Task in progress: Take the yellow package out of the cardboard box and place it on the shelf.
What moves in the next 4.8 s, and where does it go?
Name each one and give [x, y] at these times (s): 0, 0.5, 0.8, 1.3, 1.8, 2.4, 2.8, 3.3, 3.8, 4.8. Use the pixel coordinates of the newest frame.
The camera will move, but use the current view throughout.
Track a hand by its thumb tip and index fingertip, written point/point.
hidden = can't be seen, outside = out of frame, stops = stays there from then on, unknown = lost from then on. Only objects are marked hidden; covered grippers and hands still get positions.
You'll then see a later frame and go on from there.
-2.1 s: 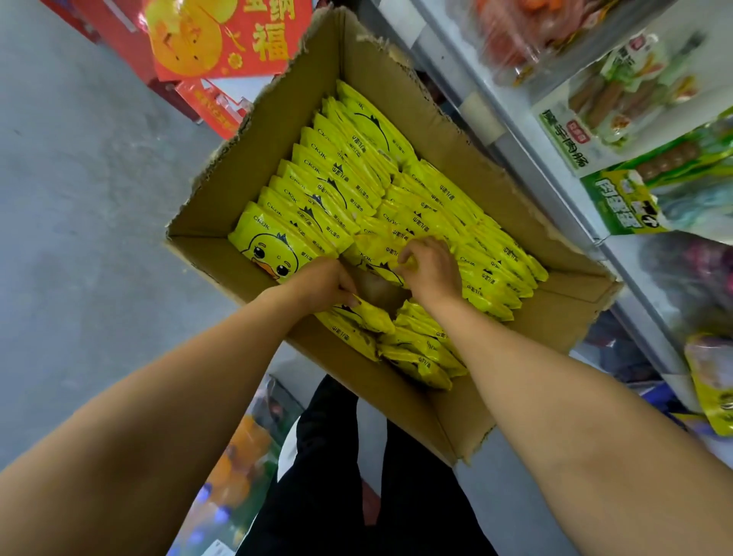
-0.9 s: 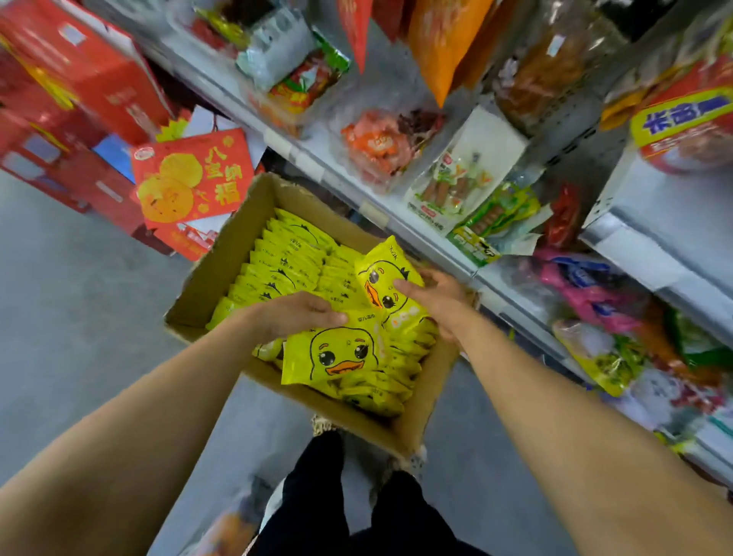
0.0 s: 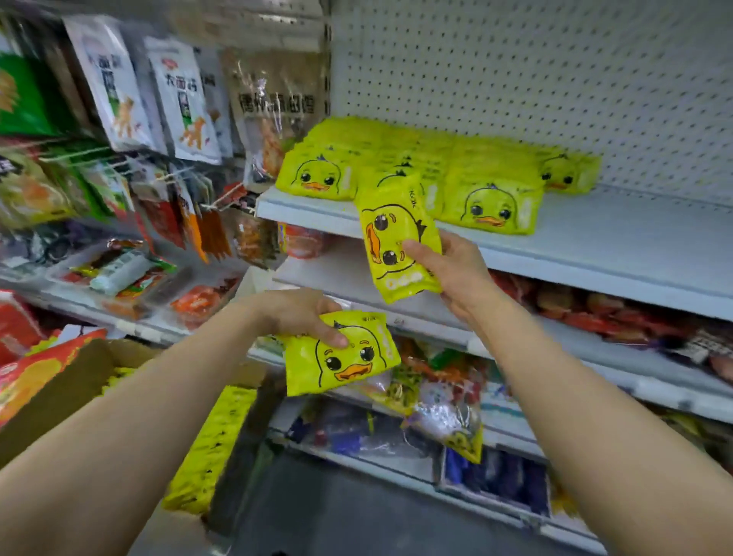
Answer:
yellow duck wipes pack: [340, 353] [602, 286] [670, 216] [648, 140] [610, 147] [614, 147] [648, 121] [648, 121] hidden hidden
yellow duck wipes pack: [399, 237] [636, 194] [705, 174] [696, 136] [665, 134] [668, 143] [638, 169] [582, 179] [564, 179] [599, 174]
left hand: [349, 350]/[349, 339] [526, 289]/[525, 277] [580, 243]/[579, 233] [600, 180]/[601, 170] [570, 180]/[570, 165] [566, 177]/[574, 155] [615, 158]/[620, 140] [560, 168]/[558, 155] [553, 175]/[548, 155] [551, 186]/[533, 153]
right hand: [401, 247]/[405, 241] [631, 202]/[654, 197] [702, 183]/[709, 178] [698, 140]/[701, 139] [670, 138]/[674, 133] [672, 146]/[674, 141] [637, 169]/[636, 156] [587, 176]/[583, 164] [566, 192]/[572, 152] [582, 184]/[586, 152]

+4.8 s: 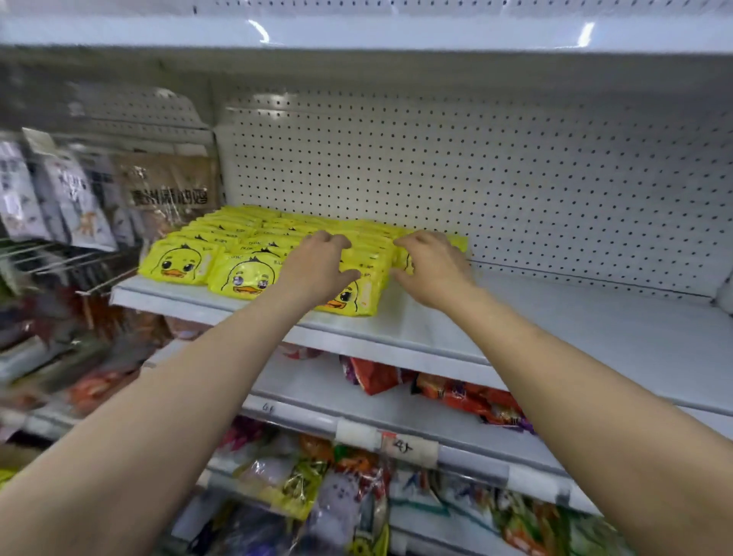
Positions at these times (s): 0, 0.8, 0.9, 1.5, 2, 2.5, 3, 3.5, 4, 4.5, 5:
yellow duck wipes pack: hidden hidden hidden outside outside outside outside outside outside [23, 425] [310, 352]
yellow duck wipes pack: hidden hidden hidden outside outside outside outside [11, 512] [24, 425] [95, 309] [384, 260]
left hand: [358, 272]/[346, 242] outside outside outside outside outside outside outside outside [3, 425]/[35, 411] [312, 347]/[307, 315]
right hand: [390, 269]/[397, 240] [7, 369]/[27, 323] outside outside outside/[13, 525] outside/[19, 546] outside/[18, 550] [21, 488]/[41, 481] [21, 415]/[37, 419] [96, 310]/[112, 300] [392, 259]/[395, 254]

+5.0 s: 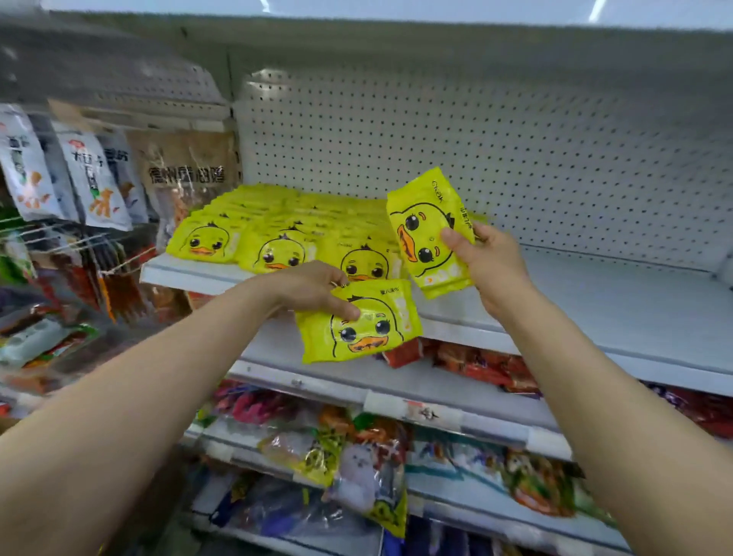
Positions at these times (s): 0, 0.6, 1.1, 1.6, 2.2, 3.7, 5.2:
yellow duck wipes pack: [359, 321] [469, 260] [454, 247] [449, 245] [431, 240] hidden hidden
yellow duck wipes pack: [432, 233] [535, 208] [540, 213] [534, 214] [478, 246] [457, 246] hidden
left hand: [365, 315]/[350, 287] [475, 254]/[467, 231] [458, 240]/[456, 220] [448, 242]/[449, 220] [469, 224]/[459, 214] [446, 232]/[428, 204] outside
right hand: [440, 232]/[442, 228] [545, 207]/[550, 201] [548, 209]/[556, 204] [543, 208]/[551, 200] [481, 238]/[478, 233] [474, 228]/[484, 206] outside

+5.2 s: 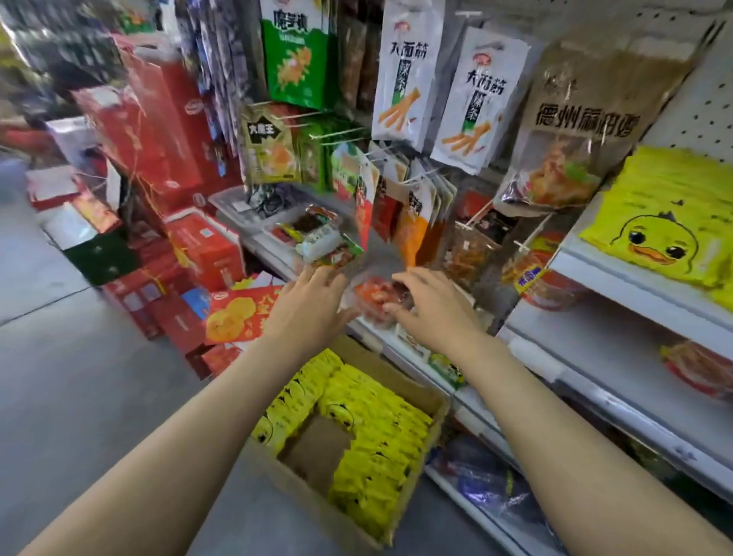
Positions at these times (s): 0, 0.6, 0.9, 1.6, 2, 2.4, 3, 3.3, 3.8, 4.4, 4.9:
yellow duck wipes pack: [341, 413] [341, 413] [341, 413] [339, 424] [334, 428] [340, 427] [397, 442] [567, 495] outside outside outside
yellow duck wipes pack: hidden hidden hidden [342, 395] [342, 391] [358, 382] [455, 397] [659, 421] outside outside outside
left hand: [359, 309]/[347, 281] [334, 391]/[325, 377] [341, 406]/[337, 388] [331, 425]/[325, 422] [327, 417]/[324, 424] [341, 407]/[327, 415] [402, 442]/[395, 409] [596, 523]/[562, 472] outside outside outside
right hand: [386, 301]/[395, 273] [361, 393]/[369, 380] [353, 404]/[360, 393] [348, 406]/[356, 393] [351, 396]/[356, 397] [371, 372]/[378, 374] [455, 409]/[463, 397] [672, 455]/[683, 427] outside outside outside

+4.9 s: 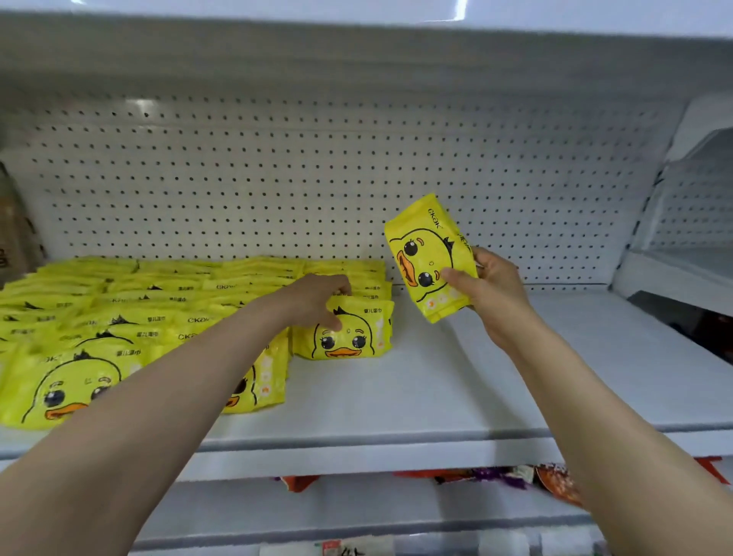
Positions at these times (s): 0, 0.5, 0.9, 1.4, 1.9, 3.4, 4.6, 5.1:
yellow duck wipes pack: [344, 329] [343, 328] [306, 349] hidden hidden hidden hidden hidden
yellow duck wipes pack: [431, 257] [411, 276] [361, 334] [337, 341] [332, 340] hidden hidden hidden
left hand: [342, 327]/[348, 292] [338, 314]/[341, 283] [346, 334]/[341, 290] [318, 342]/[305, 303] [316, 342]/[302, 303] unknown
right hand: [442, 274]/[444, 257] [427, 288]/[426, 269] [372, 334]/[367, 317] [349, 338]/[345, 298] [354, 339]/[357, 298] unknown

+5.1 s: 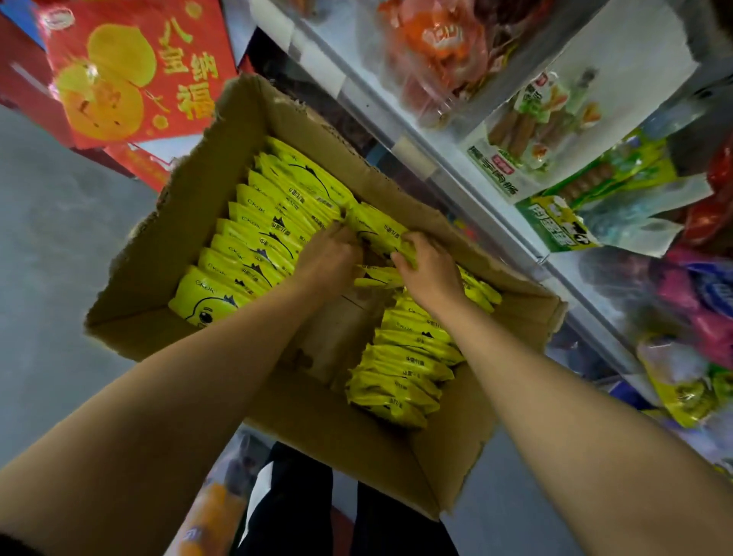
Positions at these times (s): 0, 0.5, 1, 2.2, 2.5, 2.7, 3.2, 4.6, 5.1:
yellow duck wipes pack: [376, 277] [329, 335] [321, 349] hidden hidden hidden hidden hidden hidden
yellow duck wipes pack: [381, 233] [370, 236] [368, 262] hidden hidden hidden hidden hidden hidden
left hand: [362, 271]/[356, 260] [331, 316]/[315, 309] [322, 357]/[313, 315] unknown
right hand: [392, 254]/[403, 240] [372, 264]/[390, 246] [377, 267]/[393, 261] unknown

